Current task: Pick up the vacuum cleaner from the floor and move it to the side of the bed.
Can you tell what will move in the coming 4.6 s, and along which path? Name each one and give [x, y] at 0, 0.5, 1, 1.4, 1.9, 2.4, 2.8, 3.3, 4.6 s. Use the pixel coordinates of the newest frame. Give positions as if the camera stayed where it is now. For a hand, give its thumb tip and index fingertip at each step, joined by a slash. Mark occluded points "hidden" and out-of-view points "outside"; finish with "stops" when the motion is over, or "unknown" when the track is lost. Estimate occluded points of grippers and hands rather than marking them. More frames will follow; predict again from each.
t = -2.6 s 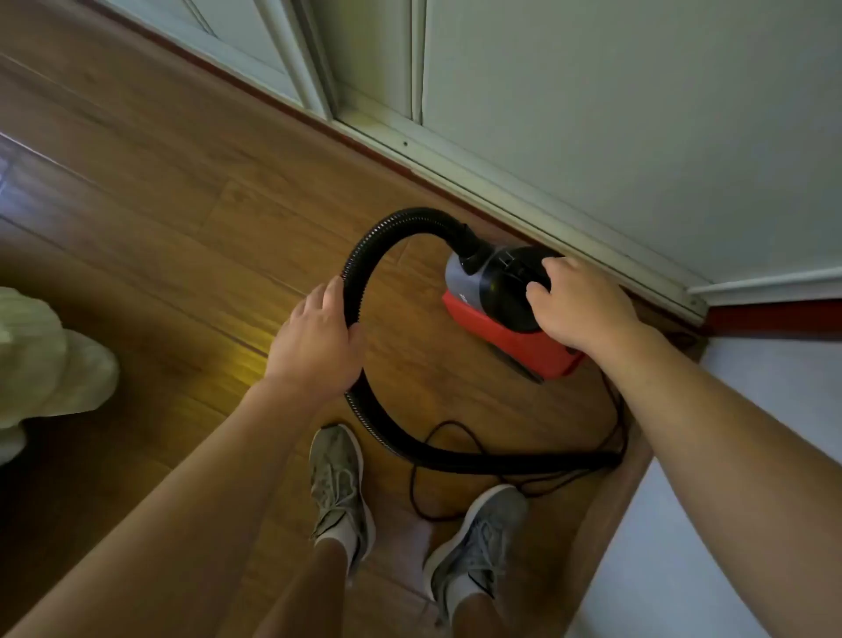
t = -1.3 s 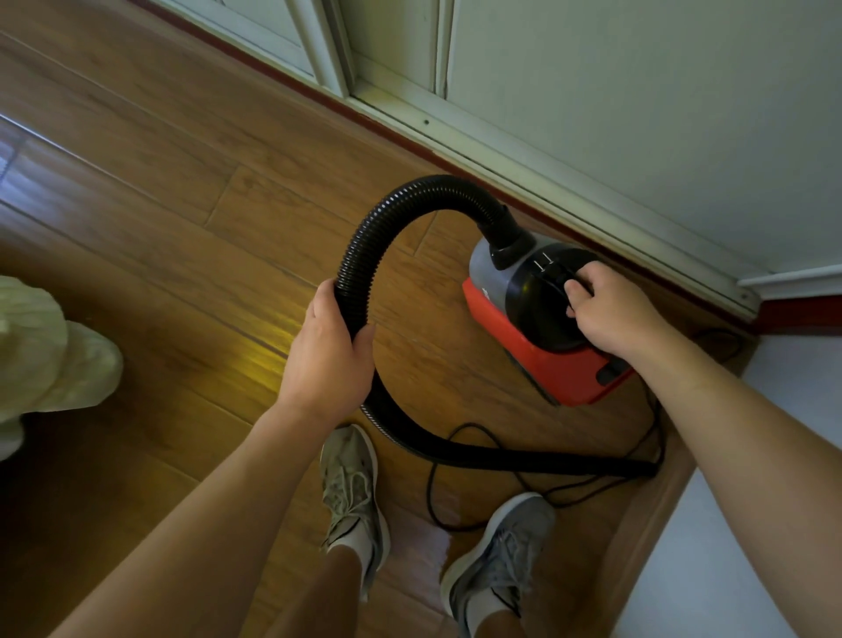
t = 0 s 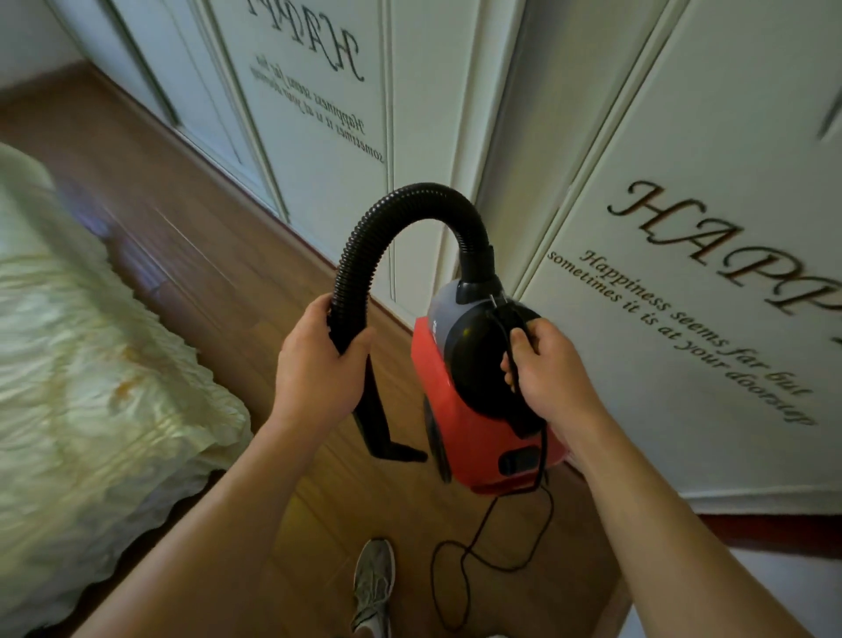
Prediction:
red and black vacuum cleaner: [482, 389] [358, 271] outside outside outside outside outside outside outside
black ribbed vacuum hose: [349, 309] [127, 160] outside outside outside outside outside outside outside
black power plug with cord: [509, 317] [390, 124] outside outside outside outside outside outside outside
left hand: [366, 325]/[347, 296] [163, 173]/[140, 139] outside outside outside outside outside outside outside
right hand: [515, 325]/[501, 340] [404, 136]/[384, 156] outside outside outside outside outside outside outside

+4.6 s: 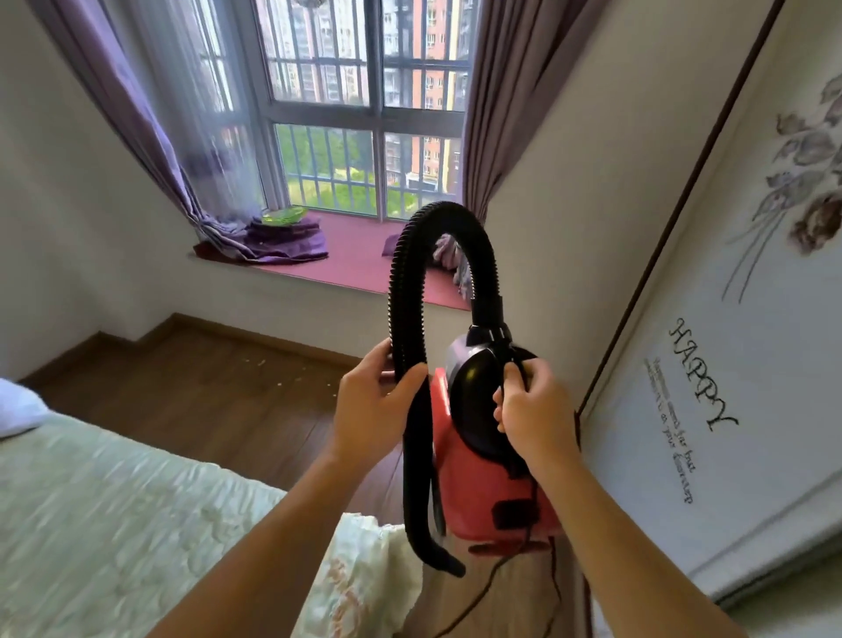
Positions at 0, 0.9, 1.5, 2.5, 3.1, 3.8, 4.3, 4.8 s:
red and black vacuum cleaner: [489, 439] [424, 268] [366, 230] [186, 221] [91, 206] [0, 194] outside outside
black ribbed vacuum hose: [407, 335] [370, 211] [310, 189] [113, 185] [7, 171] outside outside outside
black power plug with cord: [505, 354] [423, 220] [351, 192] [163, 189] [59, 177] outside outside outside
left hand: [420, 367]/[421, 359] [381, 221]/[377, 210] [323, 197]/[316, 193] [129, 191]/[124, 195] [24, 178]/[22, 176] outside outside outside
right hand: [509, 363]/[500, 378] [429, 225]/[425, 234] [355, 196]/[357, 204] [171, 191]/[174, 198] [68, 178]/[73, 186] outside outside outside

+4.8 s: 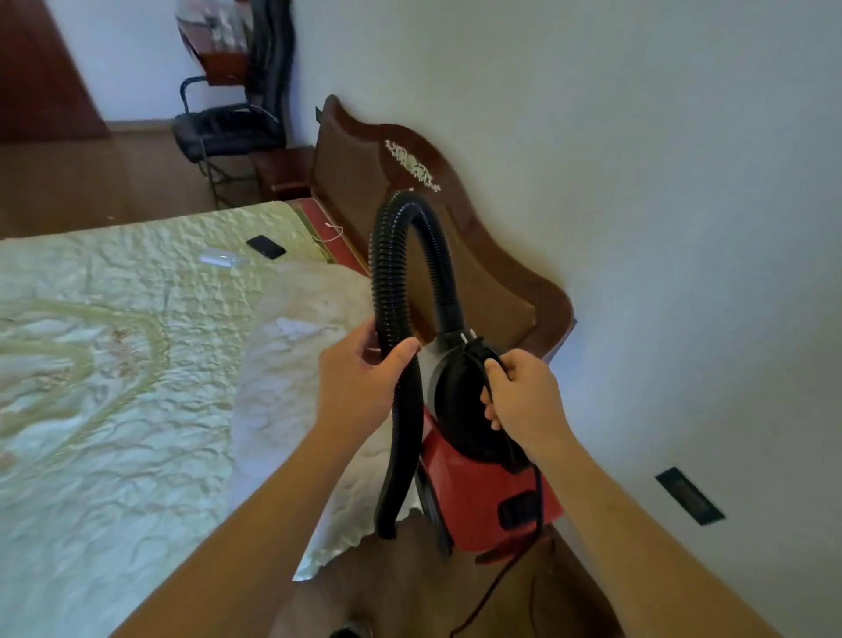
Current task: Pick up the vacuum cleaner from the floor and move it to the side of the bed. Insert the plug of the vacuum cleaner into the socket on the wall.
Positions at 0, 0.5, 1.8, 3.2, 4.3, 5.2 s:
red and black vacuum cleaner: [479, 445] [461, 445] [477, 537] [419, 569] stops
black ribbed vacuum hose: [391, 316] [428, 370] [389, 559] [370, 605] [384, 610] [386, 623]
black power plug with cord: [480, 354] [438, 370] [423, 525] [390, 571] [396, 562] [393, 562]
left hand: [411, 337]/[407, 323] [383, 391]/[383, 389] [404, 569]/[410, 571] [373, 613]/[370, 614] [394, 619]/[388, 621] [401, 629]/[390, 631]
right hand: [490, 359]/[488, 376] [449, 372]/[459, 383] [428, 522]/[441, 517] [395, 567]/[400, 564] [399, 557]/[407, 554] [392, 566]/[389, 559]

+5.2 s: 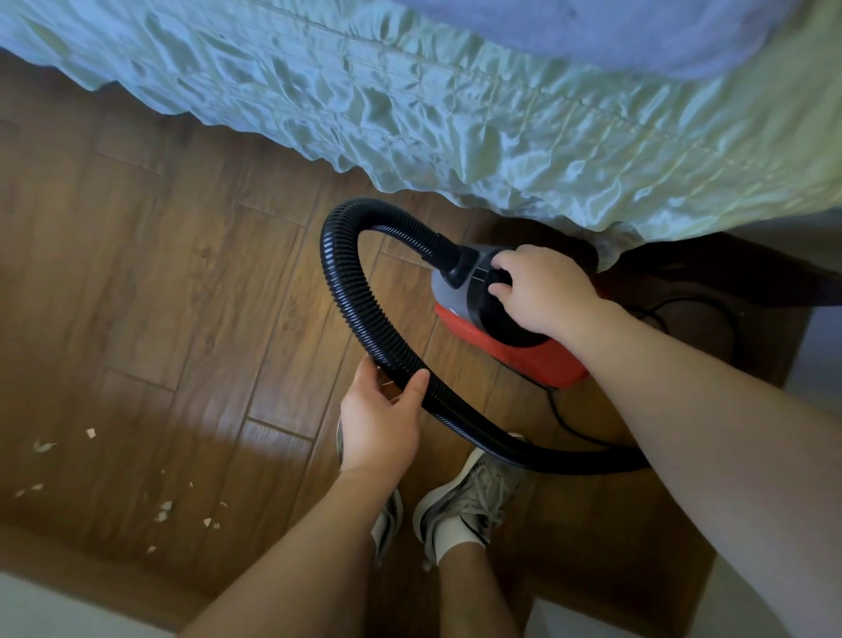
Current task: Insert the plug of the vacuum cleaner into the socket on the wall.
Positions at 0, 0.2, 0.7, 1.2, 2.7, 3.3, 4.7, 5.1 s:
black ribbed vacuum hose: [384, 345] [386, 348] [382, 355] [376, 370] [540, 553] stops
black power plug with cord: [497, 278] [495, 277] [500, 275] [544, 244] outside outside hidden hidden
left hand: [421, 367]/[404, 351] [419, 369]/[402, 351] [413, 378]/[393, 357] [413, 401]/[331, 327] outside outside outside outside
right hand: [490, 279]/[496, 268] [483, 284]/[494, 269] [488, 275]/[493, 258] [527, 244]/[542, 245] outside outside unknown

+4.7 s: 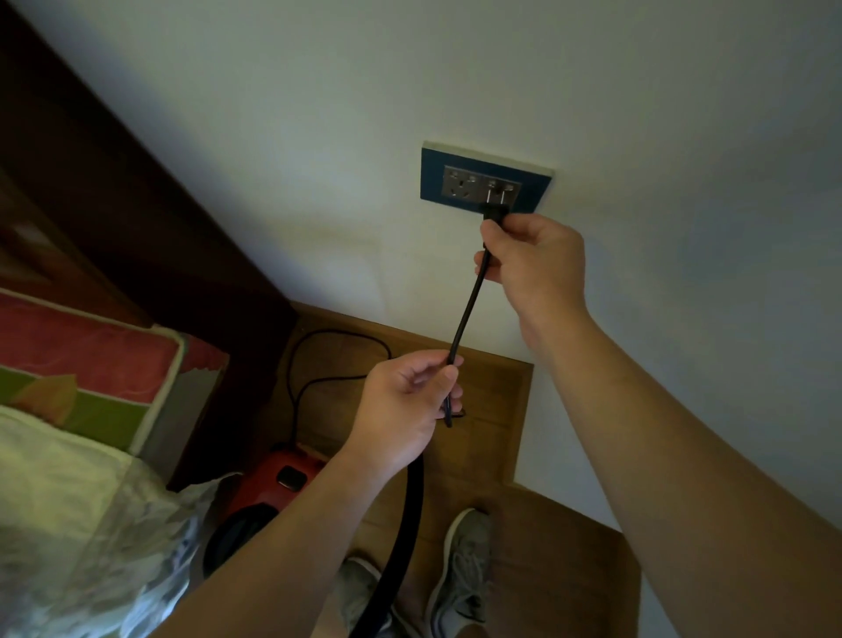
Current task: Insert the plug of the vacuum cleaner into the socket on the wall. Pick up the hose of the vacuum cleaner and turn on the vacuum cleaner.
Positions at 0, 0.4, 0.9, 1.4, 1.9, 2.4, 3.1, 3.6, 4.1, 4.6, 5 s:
black power plug with cord: [495, 212] [495, 203] [497, 191] [499, 186] [497, 185] [499, 186] hidden hidden hidden hidden hidden
left hand: [450, 375]/[465, 363] [451, 365]/[465, 355] [451, 347]/[466, 340] [456, 350]/[472, 341] [453, 352]/[465, 336] [444, 374]/[450, 334] [380, 316]/[368, 263] [10, 184]/[64, 111] unknown
right hand: [488, 226]/[487, 216] [489, 217]/[484, 214] [491, 203]/[486, 209] [497, 192]/[488, 205] [495, 186]/[477, 217] [503, 230]/[510, 193] [486, 195]/[490, 156] outside unknown

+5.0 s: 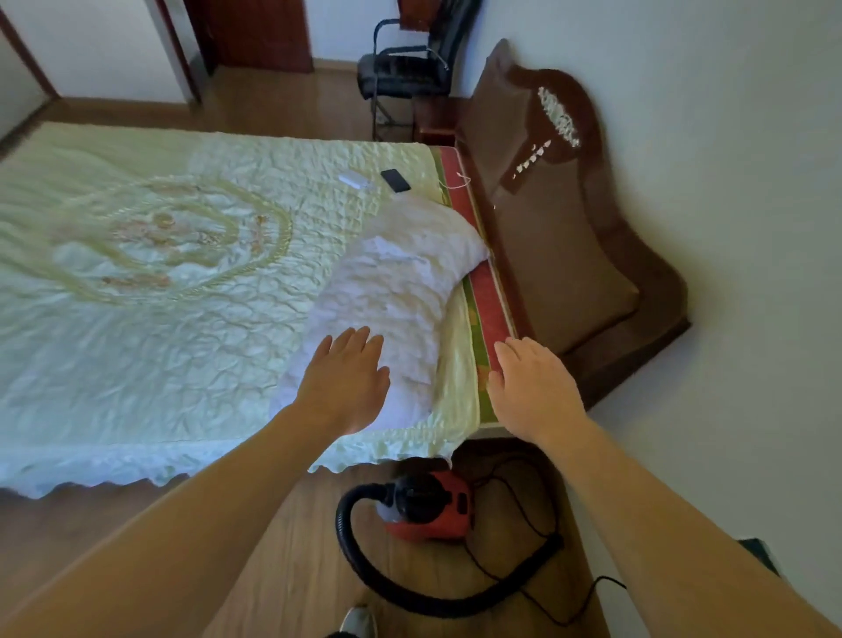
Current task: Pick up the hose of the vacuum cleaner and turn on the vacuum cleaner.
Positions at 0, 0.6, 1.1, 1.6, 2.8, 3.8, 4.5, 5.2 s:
black ribbed vacuum hose: [395, 596] [395, 596] [395, 596] [395, 596] [365, 565] [356, 555] [334, 546] [316, 539]
left hand: [384, 363]/[376, 329] [279, 415]/[258, 390] [284, 506]/[266, 486] [318, 546]/[304, 531] [361, 555]/[345, 548] [368, 570]/[344, 557] [348, 570]/[323, 556] [325, 569]/[306, 547]
right hand: [493, 368]/[498, 347] [378, 375]/[376, 355] [350, 453]/[353, 446] [353, 503]/[351, 489] [345, 537]/[355, 535] [327, 514]/[332, 513] [304, 512]/[311, 513] [301, 528]/[301, 501]

